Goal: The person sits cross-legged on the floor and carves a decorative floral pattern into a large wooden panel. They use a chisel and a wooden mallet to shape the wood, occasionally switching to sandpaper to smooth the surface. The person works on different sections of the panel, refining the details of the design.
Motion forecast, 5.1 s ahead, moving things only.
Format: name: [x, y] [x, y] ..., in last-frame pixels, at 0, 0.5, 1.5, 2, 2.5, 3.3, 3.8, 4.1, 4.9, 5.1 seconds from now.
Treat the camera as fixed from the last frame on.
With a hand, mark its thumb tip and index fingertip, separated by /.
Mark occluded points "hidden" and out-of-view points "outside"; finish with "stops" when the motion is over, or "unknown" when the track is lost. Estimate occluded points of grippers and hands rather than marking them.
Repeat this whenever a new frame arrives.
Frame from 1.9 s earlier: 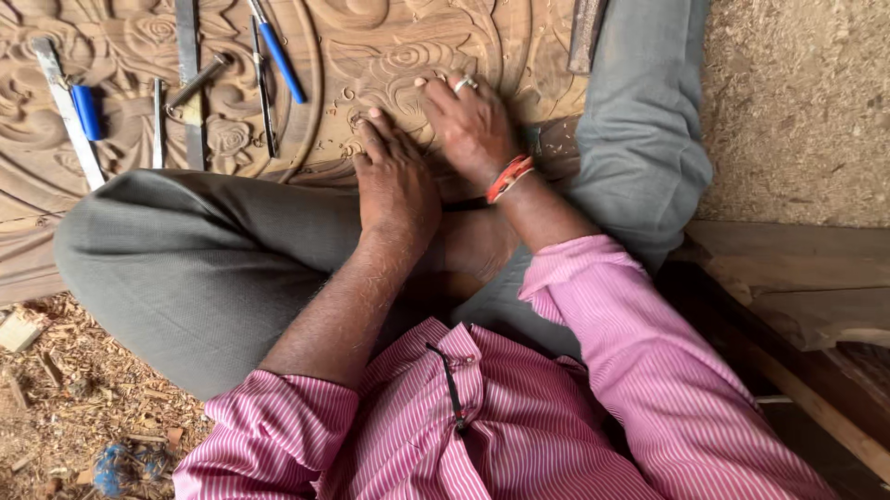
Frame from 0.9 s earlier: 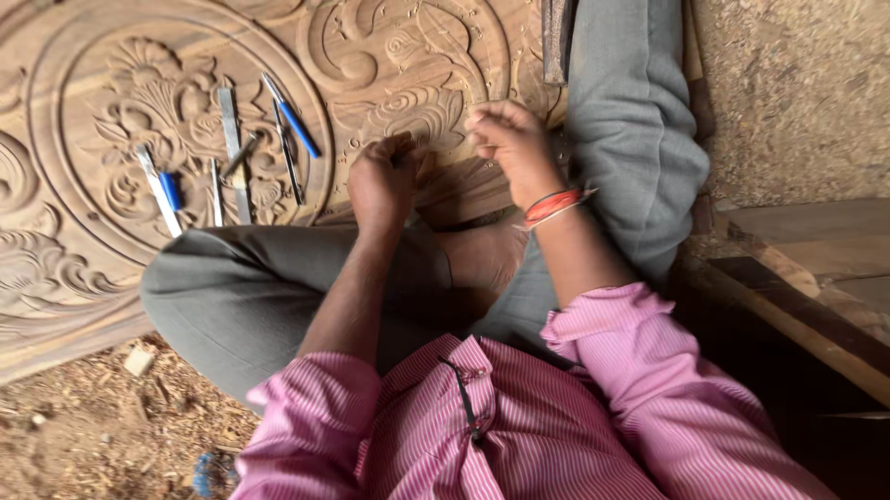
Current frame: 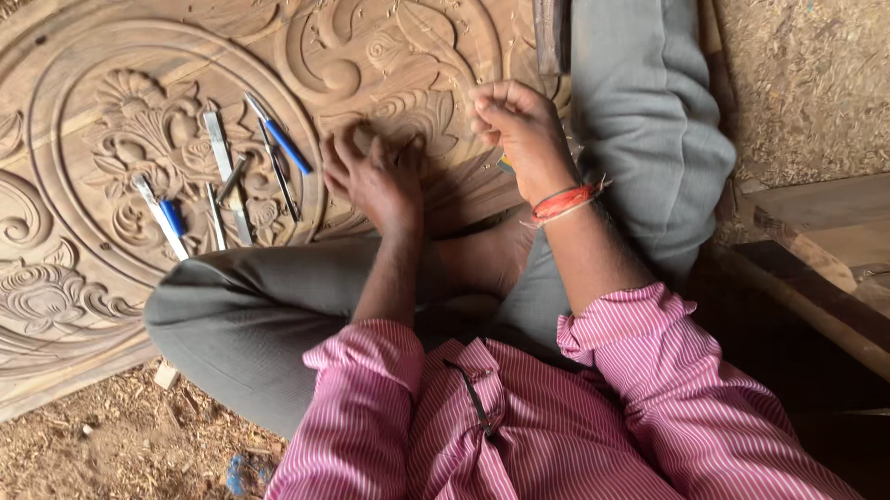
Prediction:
brown sandpaper piece: [370, 136] [359, 132] [356, 135] [354, 136] hidden hidden hidden hidden [237, 154] [245, 182]
left hand: [420, 142]/[387, 139] [415, 144]/[388, 146] [402, 146]/[374, 147] [412, 140]/[381, 139] [420, 139]/[386, 132] [422, 144]/[394, 139] [408, 143]/[379, 141] [408, 149]/[374, 138] [235, 144]/[223, 147] [235, 182]/[234, 171]
right hand: [478, 101]/[473, 99] [475, 104]/[470, 102] [473, 112]/[469, 111] [467, 116]/[462, 117] [465, 123]/[461, 122] [462, 124]/[458, 123] [465, 117]/[460, 118] [467, 121]/[463, 119] [477, 134]/[473, 133] [476, 138]/[472, 138]

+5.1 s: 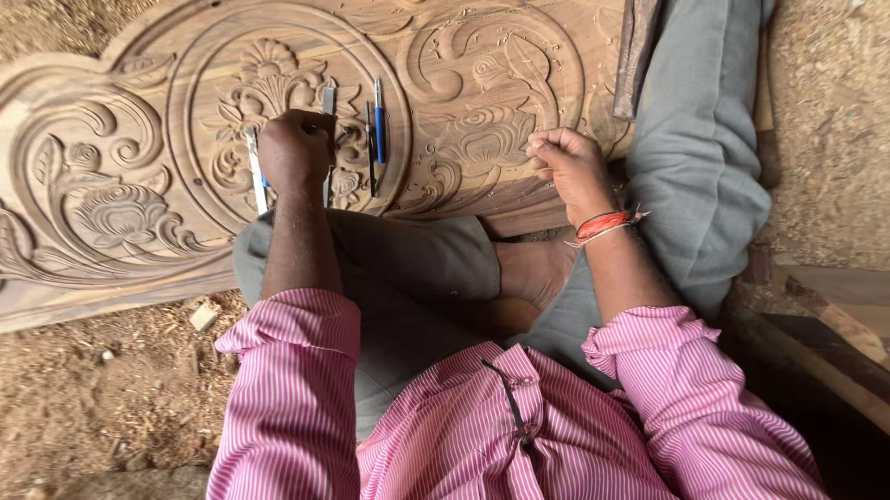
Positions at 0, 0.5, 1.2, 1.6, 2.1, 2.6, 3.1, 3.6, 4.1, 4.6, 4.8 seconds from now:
wooden mallet stick: [637, 51] [637, 51] [635, 19] [641, 24] [642, 76] [594, 112] [583, 112] [576, 115] [573, 116] [575, 114] [548, 110]
thin dark metal chisel: [370, 149] [370, 149] [361, 142] [361, 141] [456, 103] [502, 108] stops
left hand: [318, 128]/[319, 118] [342, 128]/[323, 129] [374, 146]/[338, 141] [371, 144]/[353, 141] [455, 119]/[460, 93] [494, 124]/[504, 110] [495, 122]/[507, 111] stops
right hand: [536, 144]/[532, 144] [566, 128]/[562, 124] [613, 77]/[645, 20] [627, 61]/[661, 13] [643, 87]/[638, 77] [575, 151]/[586, 133] [575, 141]/[590, 118] [571, 141]/[585, 117] [567, 143]/[582, 116] [564, 145]/[583, 118] [546, 171]/[579, 108]

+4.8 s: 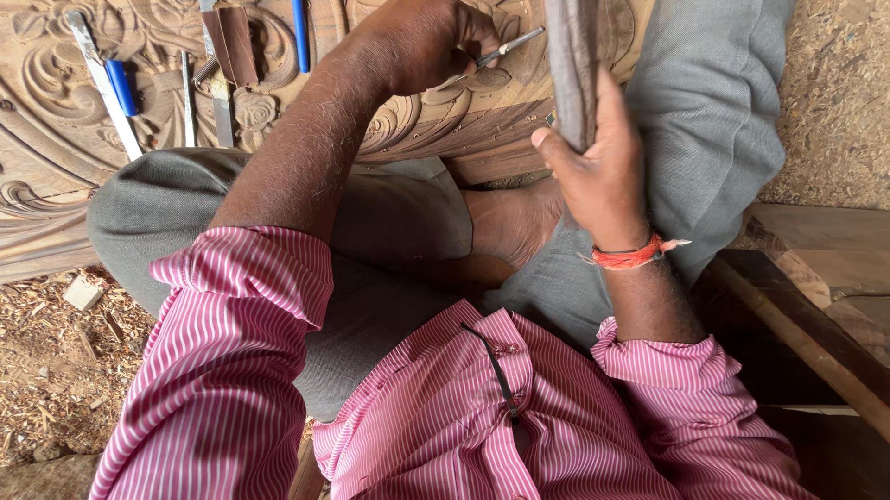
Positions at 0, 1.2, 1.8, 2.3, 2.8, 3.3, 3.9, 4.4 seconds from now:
wooden mallet stick: [573, 62] [578, 71] [619, 69] [619, 70] [593, 66] [577, 67] [625, 61] [600, 53]
thin dark metal chisel: [489, 57] [498, 39] [494, 26] [491, 19] hidden hidden hidden hidden
left hand: [471, 64]/[496, 51] [469, 61]/[483, 44] [463, 45]/[477, 37] [471, 41]/[473, 32] [467, 44]/[470, 28] [463, 44]/[461, 30] [458, 42]/[447, 25] [463, 49]/[440, 32]
right hand: [542, 132]/[586, 53] [557, 125]/[614, 36] [571, 105]/[629, 15] [575, 103]/[635, 14] [575, 106]/[620, 9] [573, 111]/[601, 13] [587, 76]/[602, 42] [583, 79]/[596, 48]

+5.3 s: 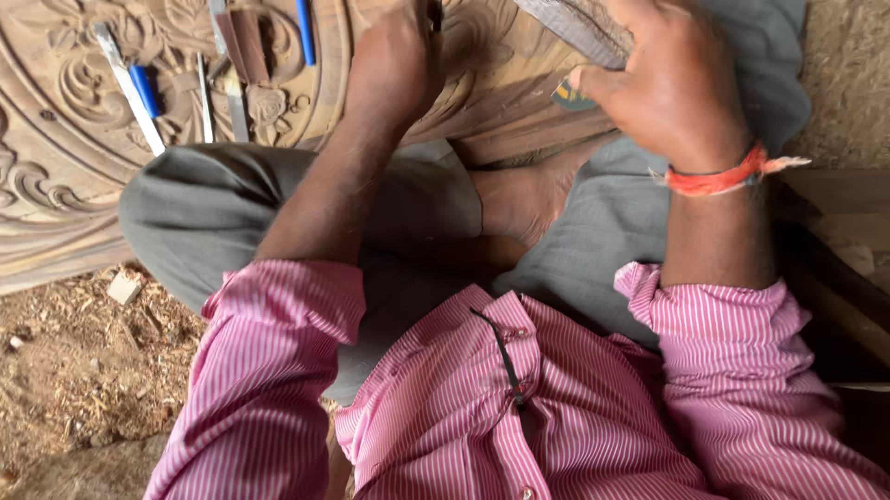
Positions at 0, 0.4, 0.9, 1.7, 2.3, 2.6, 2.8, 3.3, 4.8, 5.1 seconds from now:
wooden mallet stick: [563, 24] [610, 52] [618, 59] [598, 57] [657, 50] [624, 53] [668, 47] [640, 46] [608, 51] [657, 42]
thin dark metal chisel: [435, 14] [466, 17] [471, 30] [478, 48] [483, 48] [484, 50] [485, 49] [487, 51] [463, 75] [465, 76]
left hand: [440, 32]/[431, 14] [459, 31]/[447, 20] [477, 27]/[469, 24] [477, 26]/[472, 21] [498, 26]/[492, 20] [502, 26]/[499, 17] [500, 28]/[494, 19] [501, 34]/[490, 20] [539, 2]/[527, 7] outside/[529, 8]
right hand: [578, 73]/outside [585, 87]/[591, 30] [590, 75]/[607, 4] [578, 91]/outside [613, 73]/outside [600, 92]/outside [623, 63]/outside [610, 67]/outside [592, 111]/[612, 33] [611, 91]/outside

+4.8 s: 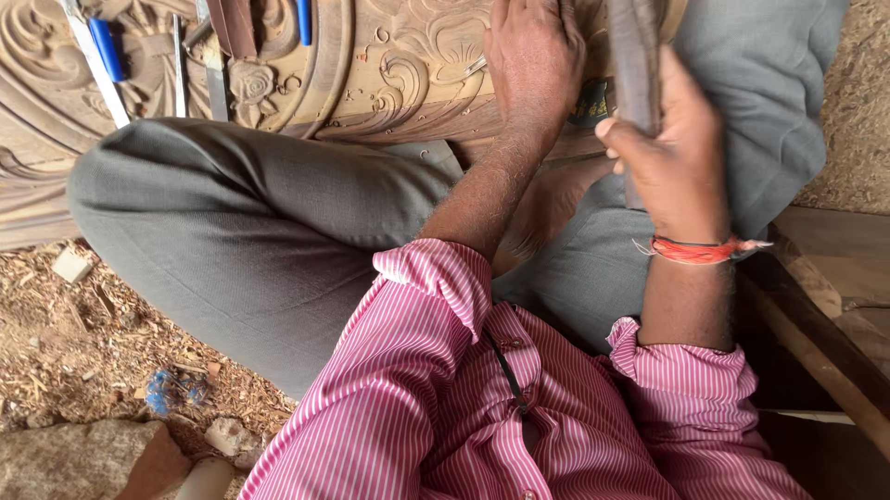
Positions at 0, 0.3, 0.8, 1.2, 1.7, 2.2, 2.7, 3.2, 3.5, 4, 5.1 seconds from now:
wooden mallet stick: [636, 62] [688, 60] [630, 59] [681, 55] [625, 63] [627, 61] [633, 61] [661, 60] [625, 68] [634, 73] [695, 71]
thin dark metal chisel: [477, 65] [480, 67] [478, 68] [478, 67] [526, 34] [527, 31] [530, 33] [532, 33] [534, 34] [535, 37] [534, 42]
left hand: outside outside/[556, 2] outside/[554, 1] outside outside outside outside/[553, 0] outside outside [568, 5]/[555, 12] [570, 8]/[559, 25]
right hand: [610, 123]/[643, 43] [633, 105]/[698, 12] [618, 112]/[680, 16] [630, 99]/[701, 5] [609, 120]/[669, 27] [607, 126]/[657, 35] [606, 126]/[658, 36] [619, 121]/[688, 35] [593, 148]/[657, 60] [595, 149]/[625, 76] [614, 140]/[693, 66]

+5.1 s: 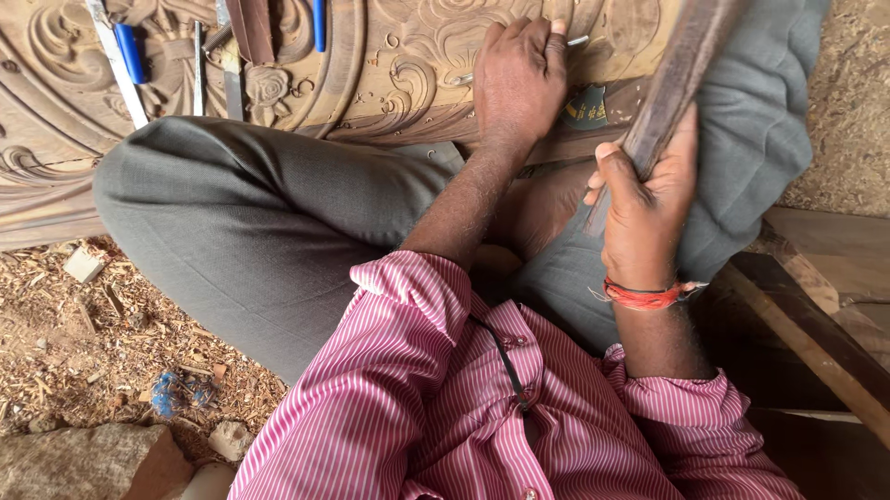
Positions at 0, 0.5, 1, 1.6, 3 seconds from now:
wooden mallet stick: [674, 86] [673, 86] [662, 85] [640, 79] [592, 80]
thin dark metal chisel: [524, 58] [523, 65] [525, 70] [385, 39] [408, 46]
left hand: [558, 27]/[548, 43] [561, 34]/[549, 58] [564, 34]/[553, 61] [365, 22]/outside [411, 45]/[401, 34]
right hand: [601, 149]/[672, 82] [601, 150]/[668, 89] [592, 155]/[655, 89] [583, 135]/[634, 70] [551, 146]/[605, 71]

